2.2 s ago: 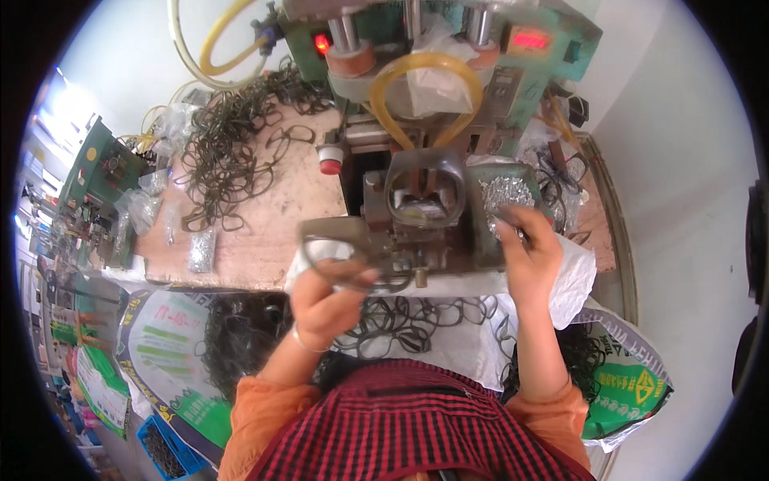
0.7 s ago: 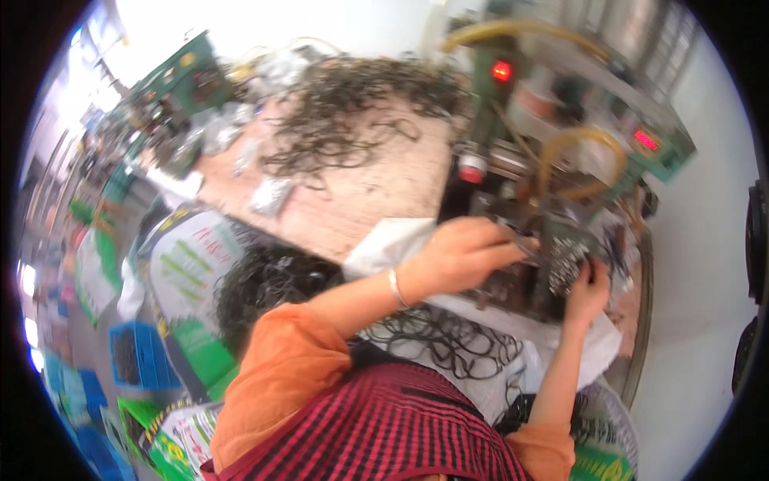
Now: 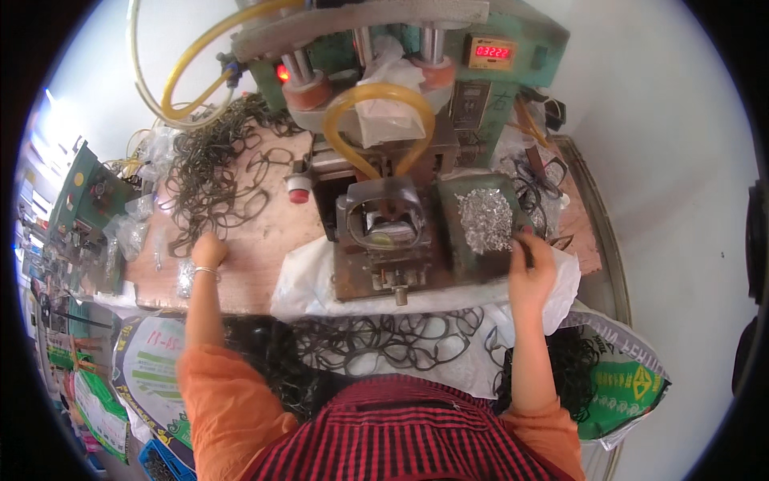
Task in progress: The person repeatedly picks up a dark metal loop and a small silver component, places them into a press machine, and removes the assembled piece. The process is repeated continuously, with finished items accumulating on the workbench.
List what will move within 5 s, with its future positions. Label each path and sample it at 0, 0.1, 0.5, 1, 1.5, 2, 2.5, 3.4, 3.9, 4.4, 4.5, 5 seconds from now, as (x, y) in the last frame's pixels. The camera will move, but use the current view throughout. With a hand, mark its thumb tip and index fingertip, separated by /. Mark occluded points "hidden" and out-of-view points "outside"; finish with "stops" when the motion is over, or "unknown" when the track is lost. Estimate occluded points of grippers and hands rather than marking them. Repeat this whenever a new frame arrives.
dark eyeglass frame: (384, 216) (384, 216) (402, 212) (306, 266) hidden hidden hidden hidden hidden hidden hidden hidden
dark eyeglass frame: (196, 236) (200, 235) (292, 256) (177, 441) (384, 200) (400, 211) (400, 211) (321, 211) hidden hidden hidden hidden
dark eyeglass frame: (246, 207) (246, 207) (246, 207) (246, 207) (246, 207) (246, 207) (256, 221) (200, 434) (391, 194) (395, 213) stops
dark eyeglass frame: (270, 161) (270, 161) (270, 161) (270, 161) (270, 161) (270, 161) (270, 161) (270, 161) (270, 161) (270, 161) (270, 161) (292, 186)
left hand: (224, 244)/(219, 245) (226, 250)/(223, 250) (299, 283)/(306, 274) (181, 369)/(178, 379) (372, 239)/(387, 232) (272, 246)/(277, 242) (258, 224)/(262, 218) (203, 388)/(199, 403) (368, 235)/(379, 231) (327, 232)/(331, 224) (277, 185)/(281, 173) (272, 188)/(279, 176)
right hand: (519, 245)/(524, 238) (541, 268)/(545, 261) (436, 211)/(442, 191) (401, 217)/(415, 181) (489, 216)/(497, 212) (504, 220)/(506, 215) (531, 253)/(533, 246) (405, 206)/(418, 177) (486, 223)/(494, 216) (503, 217)/(508, 214) (506, 225)/(510, 220) (529, 261)/(531, 254)

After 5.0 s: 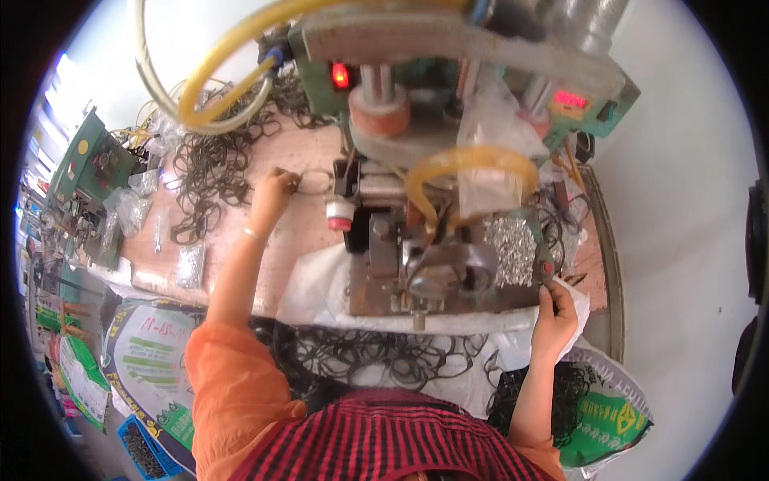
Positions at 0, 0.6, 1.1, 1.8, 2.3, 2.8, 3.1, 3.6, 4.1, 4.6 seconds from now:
dark eyeglass frame: (305, 182) (331, 244) (325, 241) (461, 242) (436, 241) (436, 241) (438, 236) hidden hidden hidden
dark eyeglass frame: hidden (266, 211) (266, 211) (266, 211) (280, 190) (284, 246) (322, 229) (344, 199) (481, 218) (485, 219)
left hand: (284, 182)/(294, 170) (347, 280)/(358, 258) (338, 304)/(346, 308) (414, 279)/(430, 269) (270, 203)/(269, 200) (282, 273)/(271, 264) (342, 281)/(351, 277) (356, 280)/(366, 279) (418, 277)/(446, 261) (203, 223)/(201, 215)
right hand: (542, 293)/(545, 286) (449, 237)/(465, 214) (477, 251)/(487, 225) (525, 236)/(529, 232) (528, 255)/(530, 246) (476, 245)/(481, 229) (446, 237)/(462, 209) (487, 253)/(496, 233) (519, 241)/(525, 232) (524, 251)/(524, 246)

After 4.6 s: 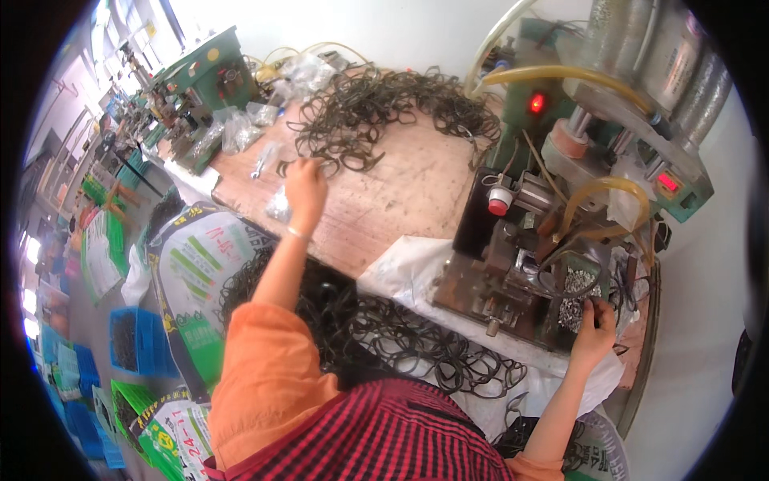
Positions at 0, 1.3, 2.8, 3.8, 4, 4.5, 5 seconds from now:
dark eyeglass frame: (308, 167) (418, 211) (418, 211) hidden hidden hidden hidden
dark eyeglass frame: hidden hidden hidden (327, 214) (327, 214) (326, 217) (546, 246)
tangled pile of dark eyeglass frames: (367, 111) (367, 111) (368, 114) (403, 146) (393, 146) stops
left hand: (323, 171)/(324, 164) (410, 338)/(429, 325) (299, 84)/(299, 95) (356, 135)/(357, 138) (317, 171)/(319, 170) (329, 215)/(334, 206) (506, 268)/(528, 264)
right hand: (590, 305)/(592, 301) (542, 256)/(560, 236) (463, 76)/(479, 78) (450, 77)/(464, 77) (383, 116)/(394, 112) (577, 363)/(581, 356) (577, 306)/(582, 304)

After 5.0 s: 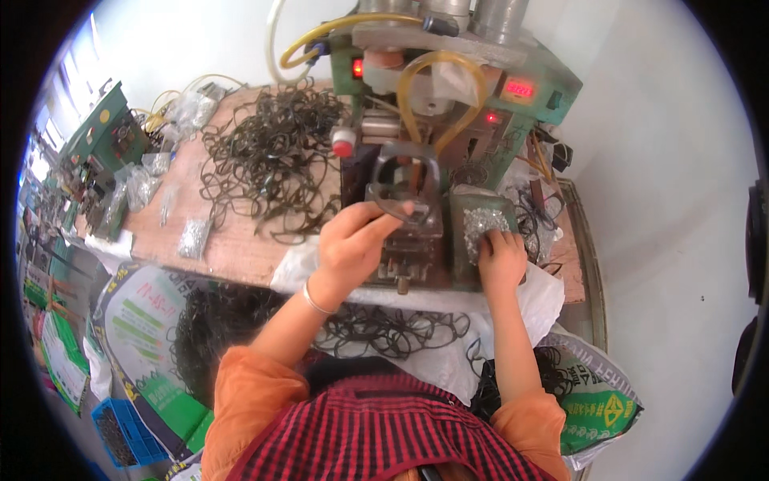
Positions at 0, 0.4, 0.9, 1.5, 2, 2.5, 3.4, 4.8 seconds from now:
dark eyeglass frame: (404, 186) (422, 198) (439, 200) (439, 200) (421, 197) (388, 234) hidden hidden
dark eyeglass frame: hidden hidden hidden (216, 209) (342, 207) (285, 226) (407, 199) (411, 194)
left hand: (383, 223)/(400, 211) (406, 228)/(417, 221) (253, 241)/(253, 230) (222, 226)/(227, 223) (353, 240)/(357, 250) (280, 234)/(287, 236) (396, 231)/(408, 220) (354, 229)/(352, 241)
right hand: (487, 243)/(492, 239) (503, 232)/(505, 230) (499, 239)/(501, 228) (522, 270)/(524, 262) (429, 208)/(448, 187) (438, 221)/(446, 194) (471, 230)/(474, 221) (429, 207)/(440, 184)

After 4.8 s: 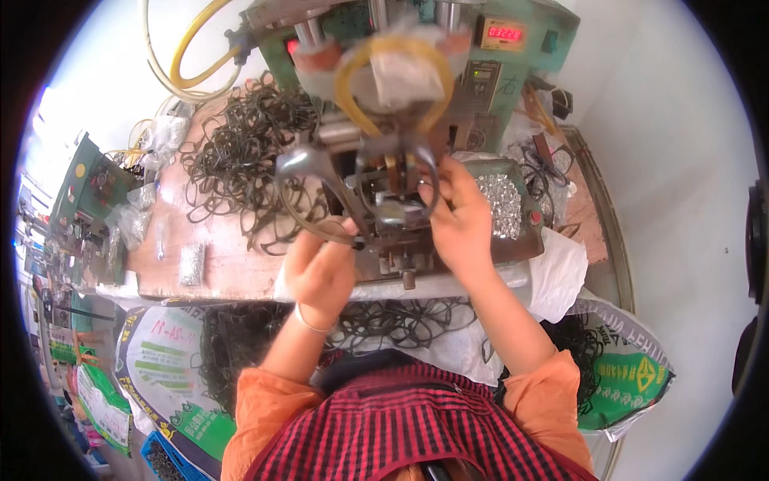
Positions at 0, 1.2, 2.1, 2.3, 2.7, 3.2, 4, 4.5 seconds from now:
dark eyeglass frame: (316, 196) (255, 106) (246, 125) (236, 134) (292, 202) (391, 186) (417, 186) (417, 186)
left hand: (337, 236)/(337, 250) (292, 157)/(292, 138) (277, 160)/(268, 136) (269, 175)/(262, 143) (300, 244)/(306, 233) (389, 216)/(403, 209) (234, 238)/(232, 228) (265, 187)/(282, 183)
right hand: (423, 190)/(431, 159) (495, 205)/(501, 194) (410, 193)/(419, 166) (414, 196)/(425, 160) (385, 183)/(390, 172) (503, 190)/(508, 191) (505, 196)/(506, 189) (531, 231)/(535, 226)

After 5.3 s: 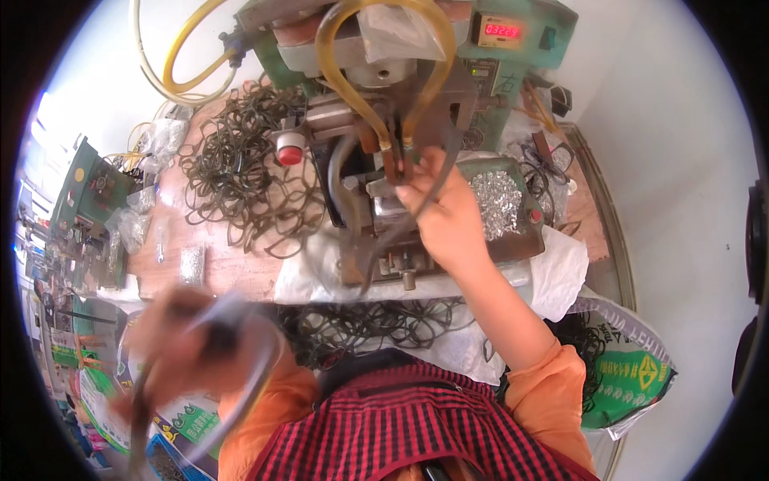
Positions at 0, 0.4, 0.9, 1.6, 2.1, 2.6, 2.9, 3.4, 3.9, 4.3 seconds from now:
dark eyeglass frame: (204, 379) (377, 173) (394, 188) (405, 187) (405, 187) (394, 140) hidden hidden hidden hidden
dark eyeglass frame: hidden hidden hidden (305, 180) (278, 223) (267, 281) (265, 306) (325, 179) (395, 187) (433, 186)
left hand: (195, 326)/(196, 322) (366, 221)/(376, 217) (388, 224)/(401, 215) (301, 161)/(289, 173) (255, 222)/(258, 219) (250, 260)/(247, 249) (214, 324)/(202, 312) (349, 223)/(358, 222) (388, 220)/(406, 206) (396, 232)/(408, 211)
right hand: (411, 192)/(420, 153) (488, 207)/(495, 193) (480, 204)/(478, 192) (501, 193)/(502, 184) (465, 202)/(463, 188) (412, 188)/(433, 152) (435, 215)/(425, 161) (468, 186)/(463, 150) (504, 190)/(509, 189) (518, 198)/(521, 189)

